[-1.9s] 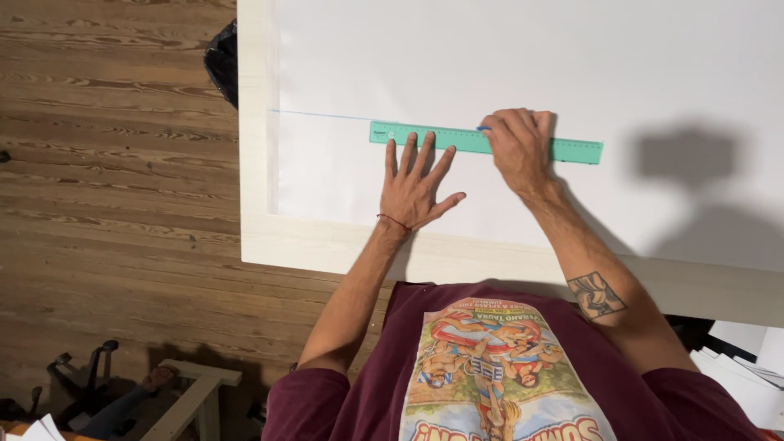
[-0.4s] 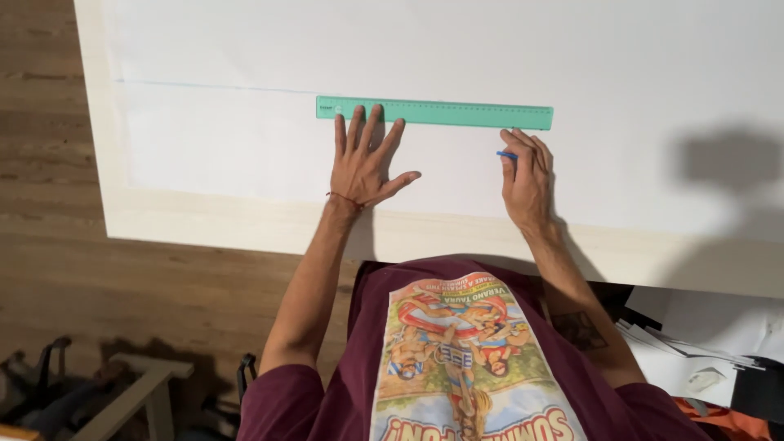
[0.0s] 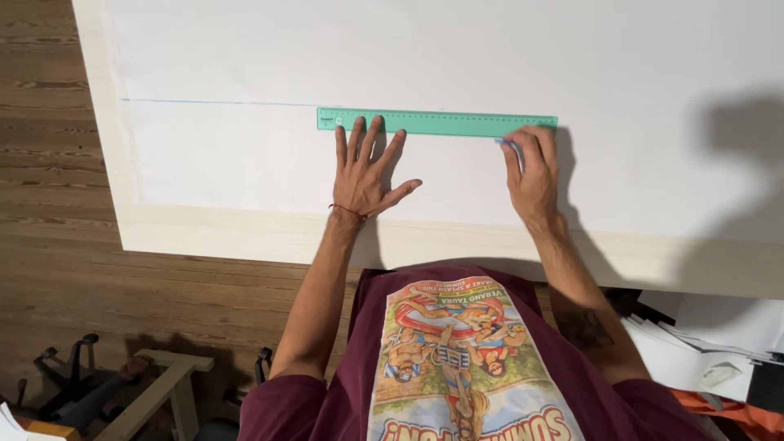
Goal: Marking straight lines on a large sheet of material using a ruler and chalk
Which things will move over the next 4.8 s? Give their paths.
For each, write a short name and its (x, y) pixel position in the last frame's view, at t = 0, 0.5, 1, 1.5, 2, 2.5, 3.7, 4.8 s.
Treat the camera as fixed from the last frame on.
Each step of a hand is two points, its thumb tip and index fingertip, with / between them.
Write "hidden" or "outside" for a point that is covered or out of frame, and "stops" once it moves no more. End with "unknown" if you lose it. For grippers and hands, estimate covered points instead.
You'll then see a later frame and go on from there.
green plastic ruler: (437, 124) (435, 121) (434, 121) (433, 121) (430, 124) (452, 132) (536, 125) (536, 124)
blue tailor's chalk: (505, 142) (449, 109) (450, 106) (434, 107) (348, 78) (608, 124) (585, 105) (555, 108)
left hand: (422, 183)/(405, 131) (423, 183)/(404, 130) (423, 182)/(403, 130) (423, 181)/(403, 129) (417, 180)/(400, 132) (441, 192)/(421, 137) (516, 186)/(504, 133) (518, 185)/(504, 131)
right hand: (503, 143)/(506, 138) (448, 108)/(447, 101) (448, 107)/(448, 100) (432, 108)/(432, 104) (350, 82)/(349, 72) (606, 122)/(614, 117) (581, 107)/(580, 100) (557, 111)/(556, 105)

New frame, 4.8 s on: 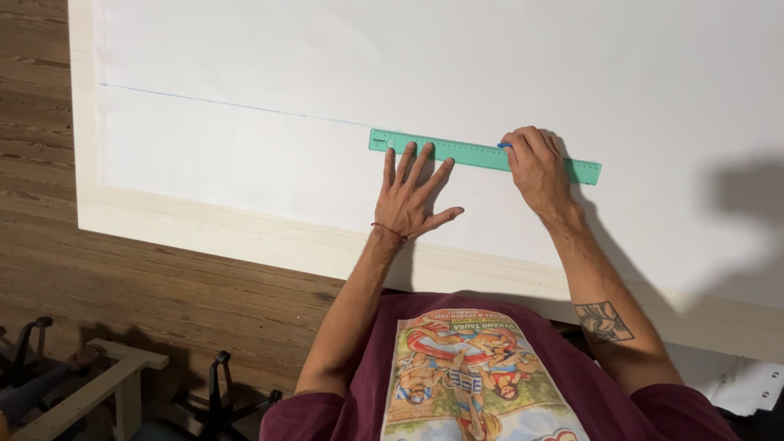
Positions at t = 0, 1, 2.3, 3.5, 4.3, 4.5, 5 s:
green plastic ruler: (484, 157) (480, 159) (578, 175) (578, 172) (586, 197) (632, 206) (675, 189)
blue tailor's chalk: (505, 145) (453, 95) (617, 172) (497, 145) (664, 265) (682, 247) (738, 233)
left hand: (465, 211)/(454, 159) (462, 209)/(453, 162) (541, 230)/(537, 177) (539, 228)/(533, 180) (549, 243)/(550, 197) (597, 252)/(596, 204) (639, 242)/(636, 193)
right hand: (507, 148)/(505, 142) (448, 99)/(447, 90) (615, 174)/(614, 168) (494, 147)/(495, 144) (667, 258)/(677, 256) (680, 245)/(688, 233) (733, 236)/(734, 228)

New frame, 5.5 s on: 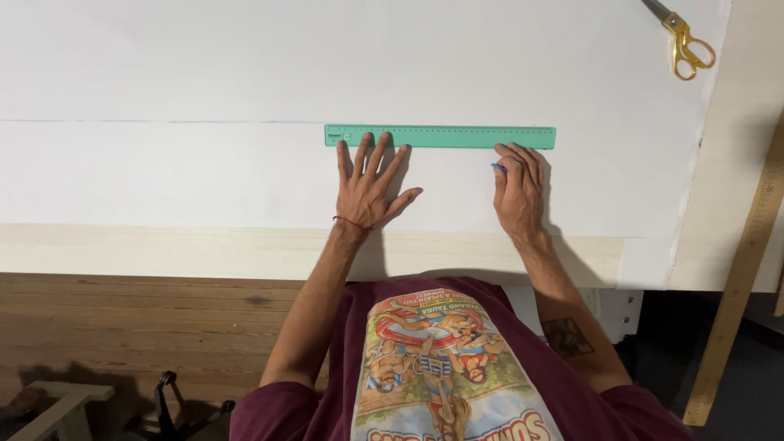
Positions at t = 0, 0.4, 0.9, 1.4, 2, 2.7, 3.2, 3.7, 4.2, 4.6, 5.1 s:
green plastic ruler: (440, 137) (440, 136) (439, 136) (439, 136) (437, 134) (437, 137) (494, 152) (594, 144) (596, 139) stops
blue tailor's chalk: (500, 167) (499, 167) (541, 122) (534, 125) (490, 120) (401, 92) (572, 167) (644, 162) (643, 159) (685, 144) (707, 126)
left hand: (420, 190)/(407, 147) (422, 190)/(409, 146) (423, 193)/(413, 148) (423, 192)/(412, 147) (423, 191)/(412, 146) (422, 191)/(411, 149) (469, 211)/(463, 167) (545, 205)/(543, 154) (547, 199)/(547, 148) stops
right hand: (495, 169)/(498, 163) (495, 167)/(498, 162) (540, 123)/(539, 121) (538, 123)/(535, 122) (490, 119)/(488, 119) (400, 96)/(399, 86) (570, 167)/(572, 156) (641, 163)/(643, 149) (642, 158)/(641, 153) (681, 145)/(681, 136) (715, 123)/(707, 120)

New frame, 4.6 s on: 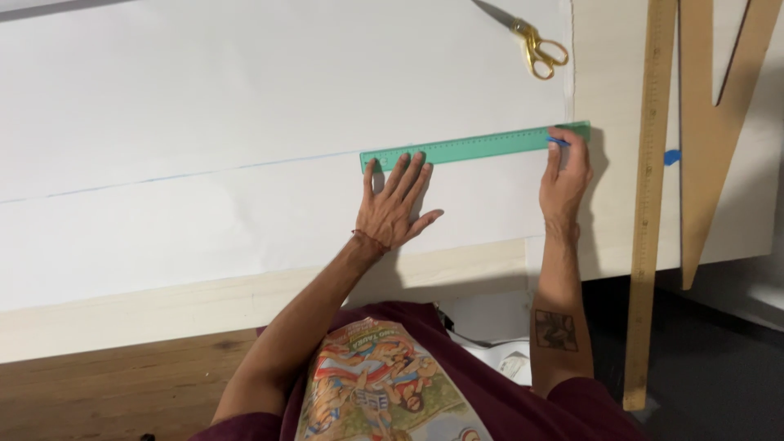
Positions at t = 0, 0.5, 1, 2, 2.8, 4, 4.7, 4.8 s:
green plastic ruler: (475, 147) (477, 147) (473, 147) (476, 149) (472, 150) (391, 228) (266, 265) (223, 275)
blue tailor's chalk: (557, 141) (574, 121) (527, 122) (412, 144) (484, 133) (547, 171) (284, 238) (249, 267)
left hand: (440, 216)/(430, 167) (439, 213)/(429, 166) (441, 213)/(430, 165) (439, 214)/(430, 167) (440, 215)/(429, 167) (318, 259)/(320, 240) (181, 278)/(188, 263) (146, 289)/(146, 269)
right hand: (554, 143)/(553, 135) (581, 117)/(573, 115) (531, 119)/(524, 117) (418, 146)/(408, 142) (488, 138)/(483, 137) (546, 172)/(558, 168) (286, 243)/(287, 233) (249, 271)/(247, 264)

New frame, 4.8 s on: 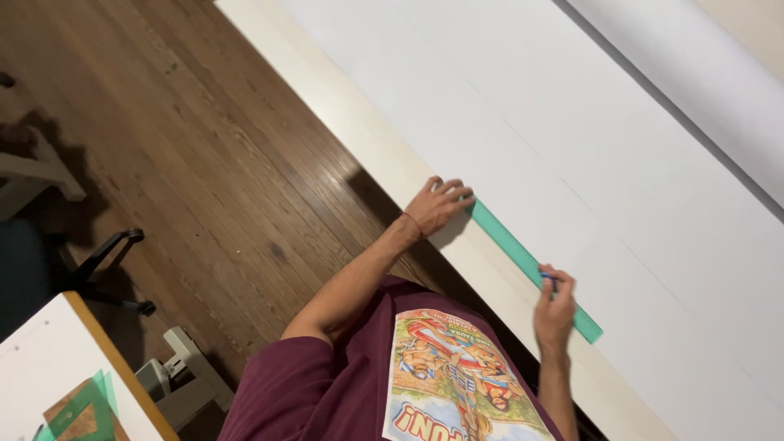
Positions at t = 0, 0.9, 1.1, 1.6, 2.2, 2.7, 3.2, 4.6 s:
green plastic ruler: (524, 261) (393, 91) (378, 73) (356, 61) (354, 59) (349, 55) (349, 51) (355, 42)
blue tailor's chalk: (550, 278) (391, 96) (372, 73) (346, 56) (338, 50) (349, 42) (351, 24) (358, 15)
left hand: (458, 207)/(475, 199) (310, 213)/(307, 203) (301, 184)/(300, 173) (317, 51)/(314, 25) (307, 37)/(316, 11) (307, 38)/(316, 13) (304, 34)/(308, 16) (251, 245)/(258, 247)
right hand: (547, 280)/(550, 275) (391, 96)/(393, 94) (374, 75)/(374, 73) (346, 59)/(347, 58) (337, 55)/(342, 60) (352, 47)/(360, 51) (354, 34)/(362, 28) (281, 103)/(281, 104)

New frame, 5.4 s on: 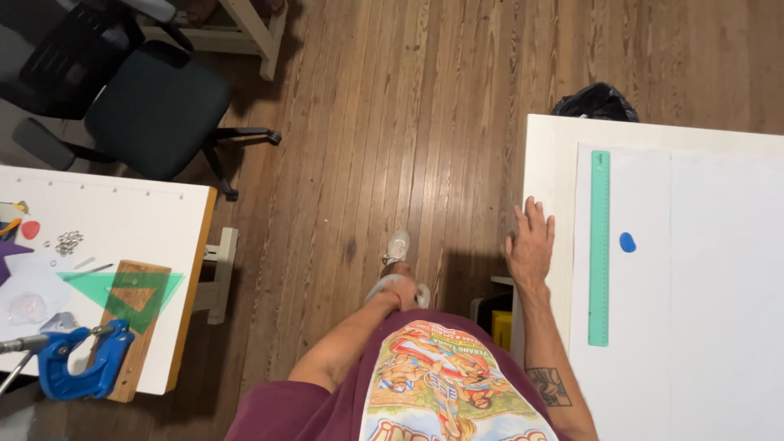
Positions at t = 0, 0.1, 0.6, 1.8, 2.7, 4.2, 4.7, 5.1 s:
left hand: (429, 289)/(420, 284) (431, 301)/(417, 294) (430, 295)/(426, 286) (429, 287)/(425, 279) (429, 286)/(426, 279) (445, 271)/(442, 264) (454, 255)/(450, 249) (507, 183)/(504, 181)
right hand: (511, 237)/(516, 205) (510, 237)/(514, 210) (507, 229)/(510, 219) (505, 232)/(509, 221) (506, 232)/(510, 221) (506, 232)/(511, 220) (508, 228)/(513, 220) (532, 226)/(537, 218)

